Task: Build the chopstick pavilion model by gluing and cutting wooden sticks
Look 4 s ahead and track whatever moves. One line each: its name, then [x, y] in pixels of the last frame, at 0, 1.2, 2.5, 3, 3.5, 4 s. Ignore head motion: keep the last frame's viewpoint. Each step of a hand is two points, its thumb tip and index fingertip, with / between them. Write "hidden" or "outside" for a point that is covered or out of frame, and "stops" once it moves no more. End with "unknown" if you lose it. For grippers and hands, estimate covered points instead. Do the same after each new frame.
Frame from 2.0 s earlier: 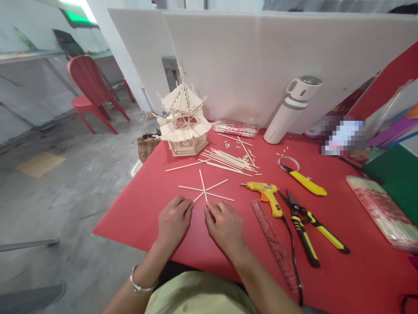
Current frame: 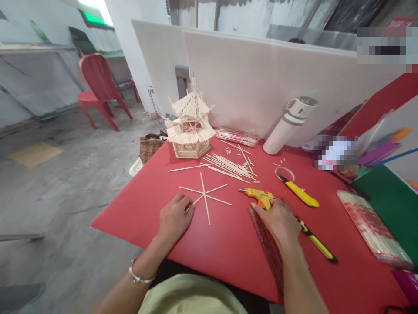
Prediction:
yellow hot glue gun: [263, 198] [225, 187] [221, 186] stops
left hand: [191, 205]/[190, 207] [190, 203]/[192, 204] [188, 184]/[190, 187] stops
right hand: [255, 202]/[271, 204] [232, 198]/[236, 188] [230, 197]/[232, 188] stops

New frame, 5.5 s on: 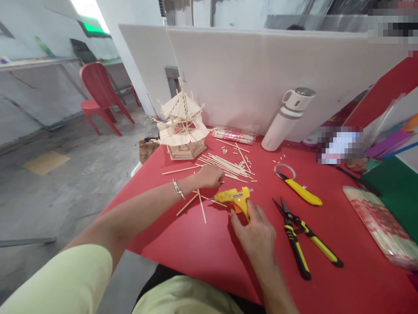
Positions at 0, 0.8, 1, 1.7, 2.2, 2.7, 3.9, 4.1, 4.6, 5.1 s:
yellow hot glue gun: [238, 198] [228, 186] [222, 183] [213, 183] stops
short wooden stick: [212, 188] [182, 179] [179, 179] [176, 181] [176, 181] stops
left hand: [218, 182]/[218, 182] [182, 175]/[182, 173] [180, 175]/[182, 170] [179, 176]/[175, 176] [180, 177]/[176, 177] stops
right hand: [237, 209]/[247, 199] [226, 199]/[236, 188] [221, 197]/[231, 186] [214, 195]/[220, 186] [214, 195]/[219, 186] [215, 196]/[219, 186] [217, 197]/[218, 186] stops

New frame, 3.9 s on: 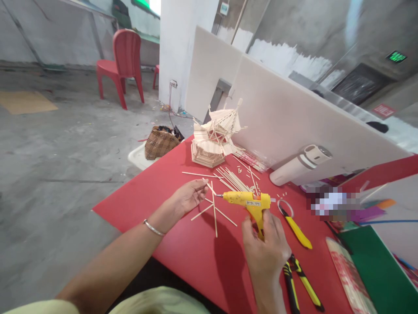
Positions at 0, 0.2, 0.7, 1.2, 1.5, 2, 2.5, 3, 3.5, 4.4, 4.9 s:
yellow hot glue gun: [253, 203] [253, 203] [252, 203] [252, 203] [259, 209] [261, 210] [257, 209] [256, 209] [261, 215] stops
short wooden stick: [209, 187] [209, 187] [209, 187] [210, 187] [212, 188] [231, 190] [228, 195] [227, 196] [229, 196] [225, 197] [225, 197]
left hand: [207, 183]/[205, 183] [206, 183]/[205, 183] [206, 184]/[205, 183] [207, 184]/[205, 183] [209, 184]/[207, 183] [237, 184]/[235, 185] [235, 192]/[232, 194] [231, 194]/[230, 196] [232, 186]/[230, 189] [216, 194]/[218, 196] [215, 192]/[217, 195]
right hand: [254, 217]/[262, 207] [255, 216]/[262, 208] [255, 216]/[262, 207] [253, 216]/[259, 208] [252, 219]/[261, 213] [253, 220]/[258, 217] [251, 221]/[256, 217] [247, 219]/[255, 217] [240, 202]/[235, 201] [225, 196]/[221, 199] [224, 197]/[221, 199]

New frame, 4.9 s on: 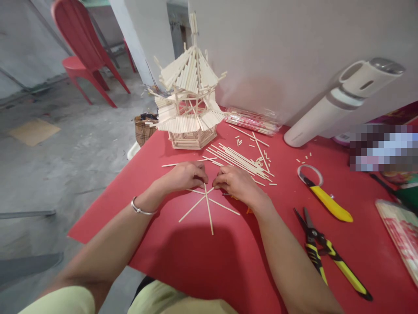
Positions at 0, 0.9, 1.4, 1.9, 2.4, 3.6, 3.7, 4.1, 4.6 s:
yellow hot glue gun: [255, 215] [255, 215] [255, 215] [255, 215] [255, 215] [255, 215] [256, 214] [303, 232] [307, 243]
short wooden stick: [224, 206] [224, 206] [224, 206] [224, 206] [219, 202] [231, 205] [228, 203] [219, 197] [218, 199]
left hand: [203, 183]/[206, 185] [203, 184]/[206, 185] [204, 184]/[205, 185] [204, 184]/[206, 185] [200, 173]/[201, 175] [236, 215]/[235, 217] [233, 215]/[229, 213] [220, 202]/[223, 209] [221, 204]/[221, 209]
right hand: [217, 185]/[214, 188] [217, 184]/[214, 188] [217, 184]/[214, 188] [219, 189]/[216, 191] [233, 209]/[234, 214] [246, 209]/[268, 209] [247, 209]/[262, 211] [272, 220]/[283, 220] [284, 220]/[298, 212]

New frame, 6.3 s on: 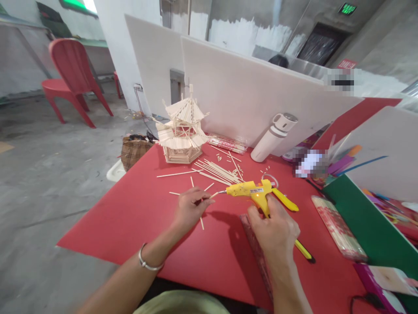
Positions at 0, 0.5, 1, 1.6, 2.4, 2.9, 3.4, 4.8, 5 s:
yellow hot glue gun: [255, 192] [256, 192] [254, 192] [255, 193] [257, 194] [249, 202] stops
short wooden stick: [210, 198] [210, 199] [210, 198] [211, 199] [210, 203] [211, 202] [212, 201] [208, 206] [208, 206]
left hand: [212, 199]/[211, 203] [212, 199]/[212, 203] [212, 199]/[212, 203] [214, 201]/[212, 204] [219, 203]/[213, 206] [218, 200]/[212, 203] [219, 200]/[213, 205] [193, 195]/[192, 197] [193, 195]/[192, 197]
right hand: [259, 206]/[262, 198] [259, 207]/[262, 199] [256, 206]/[260, 202] [253, 204]/[260, 202] [250, 203]/[260, 202] [249, 208]/[255, 207] [216, 206]/[215, 208] [209, 206]/[209, 208] [209, 205]/[208, 207]

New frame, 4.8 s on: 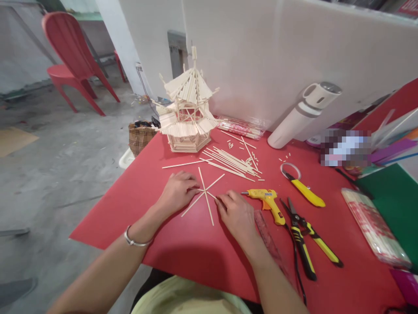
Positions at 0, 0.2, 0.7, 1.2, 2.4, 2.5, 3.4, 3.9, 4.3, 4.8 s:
right hand: [218, 200]/[218, 201] [218, 198]/[217, 201] [217, 198]/[217, 201] [215, 199]/[215, 200] [217, 198]/[216, 199] [217, 198]/[216, 200] [217, 196]/[214, 194] [213, 187]/[210, 188] [215, 187]/[211, 190] [214, 188]/[212, 191]

